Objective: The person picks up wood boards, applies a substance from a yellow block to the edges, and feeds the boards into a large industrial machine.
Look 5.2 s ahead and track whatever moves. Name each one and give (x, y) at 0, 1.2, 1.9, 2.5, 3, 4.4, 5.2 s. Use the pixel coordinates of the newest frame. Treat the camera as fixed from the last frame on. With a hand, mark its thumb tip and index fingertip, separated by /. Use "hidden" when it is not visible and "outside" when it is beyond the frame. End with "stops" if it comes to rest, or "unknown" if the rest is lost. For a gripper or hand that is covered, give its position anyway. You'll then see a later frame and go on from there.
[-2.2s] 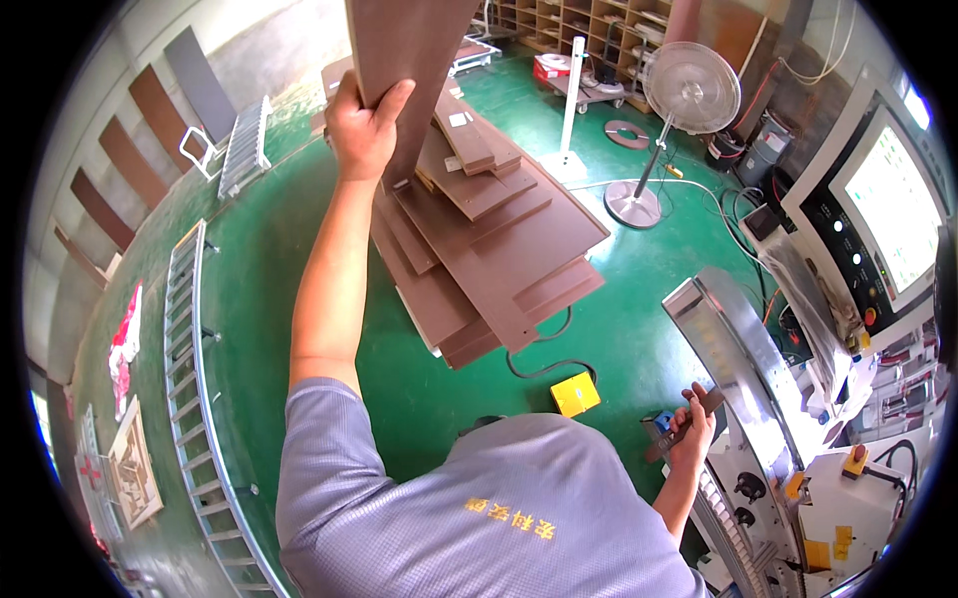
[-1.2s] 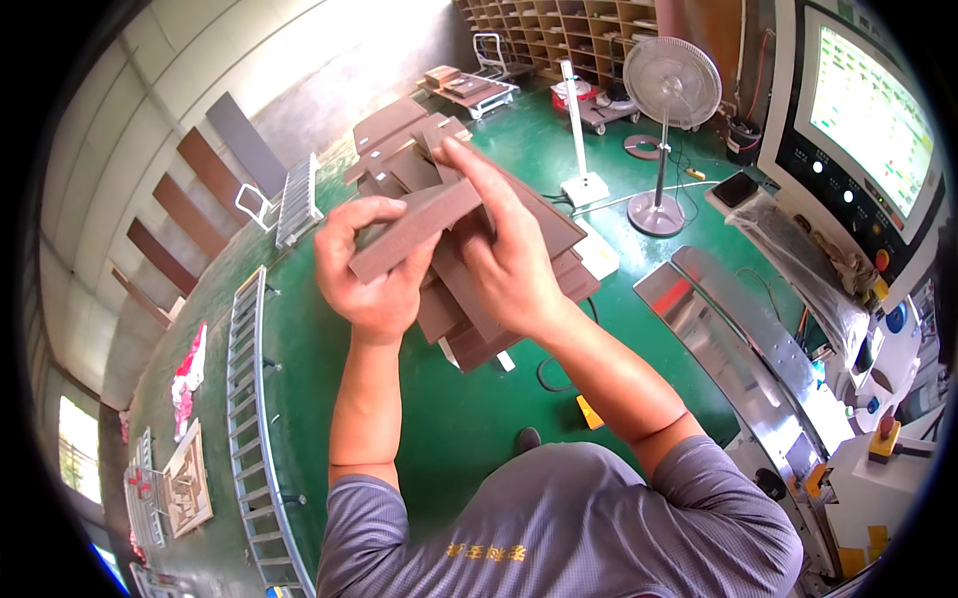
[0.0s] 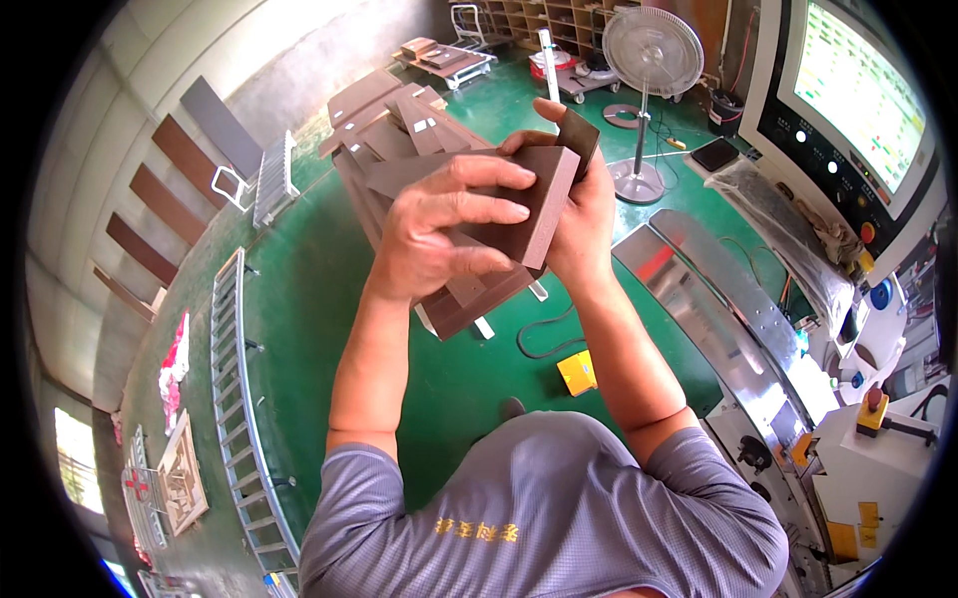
long brown wood board: (479, 194) (569, 329) (702, 382) (684, 457) (618, 404) (709, 309) (728, 335)
flat metal scraper blade: (575, 145) (601, 180) (691, 212) hidden hidden (720, 381) (693, 363)
left hand: (513, 275)/(522, 210) (435, 349)/(450, 363) (575, 328)/(576, 353) (625, 311)/(634, 327) (581, 276)/(588, 277) (607, 225)/(601, 240) (667, 285)/(668, 299)
right hand: (514, 170)/(540, 108) (597, 202)/(586, 182) (686, 222)/(697, 192) unknown

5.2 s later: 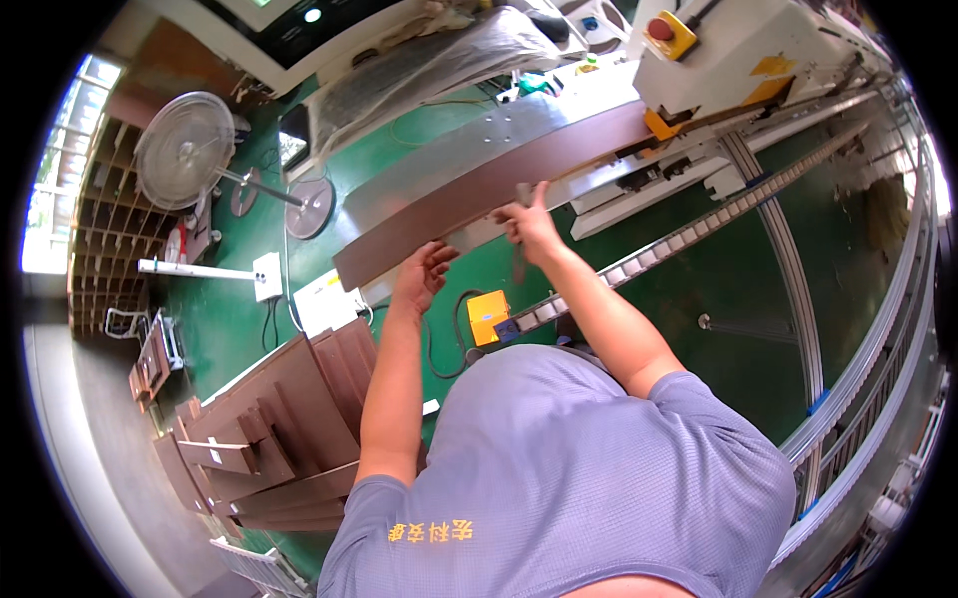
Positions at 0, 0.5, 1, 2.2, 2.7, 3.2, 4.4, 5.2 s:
long brown wood board: (501, 182) (553, 157) (607, 136) hidden hidden hidden hidden hidden
narrow brown board with white label: (217, 454) (217, 454) (217, 454) (217, 454) (217, 454) (217, 454) (287, 522) outside
flat metal scraper blade: (521, 233) (549, 223) (525, 224) (627, 306) (587, 254) (530, 285) (417, 342) (270, 559)
left hand: (424, 245)/(439, 245) (423, 240)/(440, 239) (439, 239)/(453, 234) (565, 120)/(546, 93) (514, 250)/(508, 217) (339, 460)/(313, 473) (354, 514)/(345, 537) (278, 578)/outside
right hand: (506, 207)/(536, 188) (539, 184)/(543, 178) (510, 210)/(548, 187) (614, 295)/(602, 282) (582, 284)/(571, 282) (530, 310)/(531, 313) (418, 349)/(408, 344) (284, 543)/(244, 572)

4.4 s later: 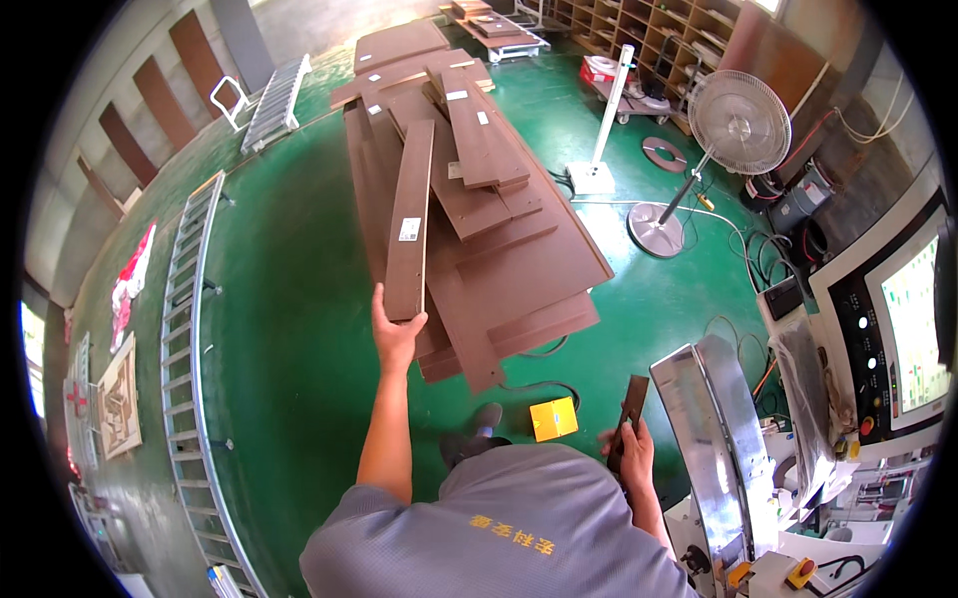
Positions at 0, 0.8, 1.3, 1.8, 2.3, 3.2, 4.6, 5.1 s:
narrow brown board with white label: (410, 217) (459, 295) (491, 303) (439, 286) (479, 323) (643, 358) (754, 522) (721, 581)
flat metal scraper blade: (629, 422) (508, 301) (541, 298) (521, 281) (595, 380) (669, 534) (734, 550) (693, 595)
left hand: (419, 310)/(379, 284) (494, 325)/(434, 311) (536, 329)/(472, 313) (459, 330)/(348, 300) (406, 270)/(423, 253) (478, 187)/(516, 168) (732, 523)/(773, 490) (703, 574)/(725, 559)
right hand: (625, 425)/(622, 409) (515, 318)/(503, 253) (525, 315)/(530, 241) (489, 306)/(498, 246) (547, 375)/(549, 346) (718, 536)/(721, 522) (718, 546)/(778, 532) (681, 588)/(729, 588)

